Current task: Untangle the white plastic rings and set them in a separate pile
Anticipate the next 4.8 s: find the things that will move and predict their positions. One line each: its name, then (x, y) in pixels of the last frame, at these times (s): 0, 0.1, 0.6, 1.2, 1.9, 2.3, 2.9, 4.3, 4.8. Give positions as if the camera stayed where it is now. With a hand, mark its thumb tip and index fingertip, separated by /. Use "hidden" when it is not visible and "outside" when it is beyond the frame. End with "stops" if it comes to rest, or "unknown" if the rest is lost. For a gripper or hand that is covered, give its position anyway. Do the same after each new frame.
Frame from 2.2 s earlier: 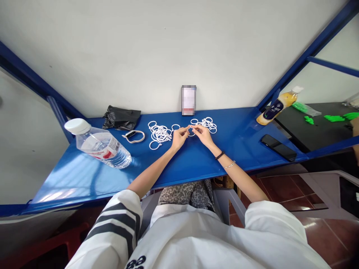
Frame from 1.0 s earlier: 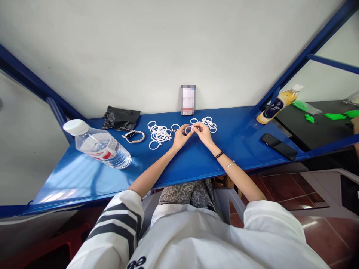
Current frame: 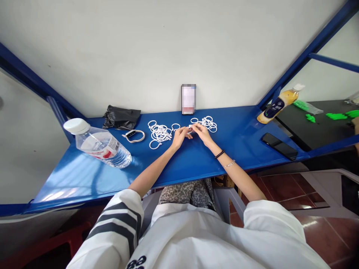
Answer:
left hand: (190, 126)/(190, 133) (190, 125)/(190, 135) (192, 128)/(196, 134) (193, 130)/(196, 134) (190, 124)/(192, 131) (191, 124)/(191, 130) (195, 129)/(193, 126) (187, 121)/(193, 131) (194, 128)/(191, 127)
right hand: (192, 126)/(191, 128) (192, 126)/(192, 130) (193, 129)/(195, 133) (192, 130)/(197, 134) (193, 126)/(194, 129) (191, 127)/(190, 126) stops

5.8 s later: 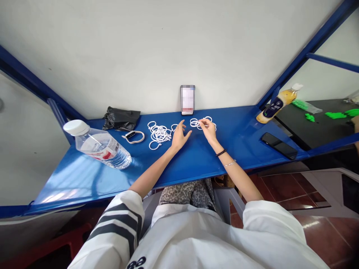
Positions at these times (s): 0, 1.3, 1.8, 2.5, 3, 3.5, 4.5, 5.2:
white plastic ring: (174, 128) (190, 133) (192, 130) (192, 131) (192, 133) (191, 132) (192, 128) (192, 129)
left hand: (191, 131)/(187, 123) (192, 129)/(191, 131) (191, 126)/(191, 126) (190, 128)/(190, 128) (190, 128)/(188, 130) stops
right hand: (199, 121)/(198, 122) (192, 128)/(189, 129) (193, 126)/(194, 130) (193, 128)/(193, 130) (188, 134)/(188, 130) (187, 134)/(187, 129) (190, 131)/(187, 124) (189, 131)/(188, 123)

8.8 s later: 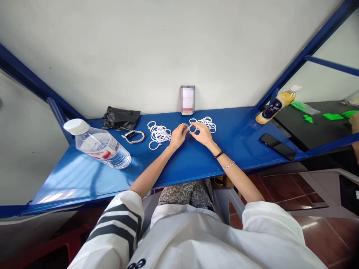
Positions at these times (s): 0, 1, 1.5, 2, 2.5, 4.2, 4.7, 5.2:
white plastic ring: (192, 129) (191, 129) (192, 129) (192, 130) (185, 130) (188, 130) (187, 130) (185, 130)
right hand: (191, 131)/(188, 124) (191, 128)/(187, 124) (189, 132)/(187, 124) (190, 131)/(189, 125) (193, 126)/(190, 128) (208, 153)/(190, 153) unknown

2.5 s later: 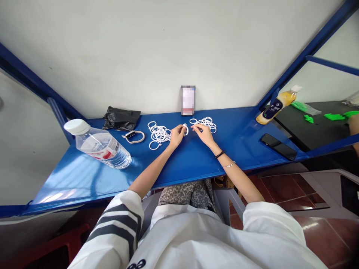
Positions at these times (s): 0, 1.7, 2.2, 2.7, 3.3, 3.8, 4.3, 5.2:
right hand: (193, 126)/(190, 128) (209, 153)/(190, 154) unknown

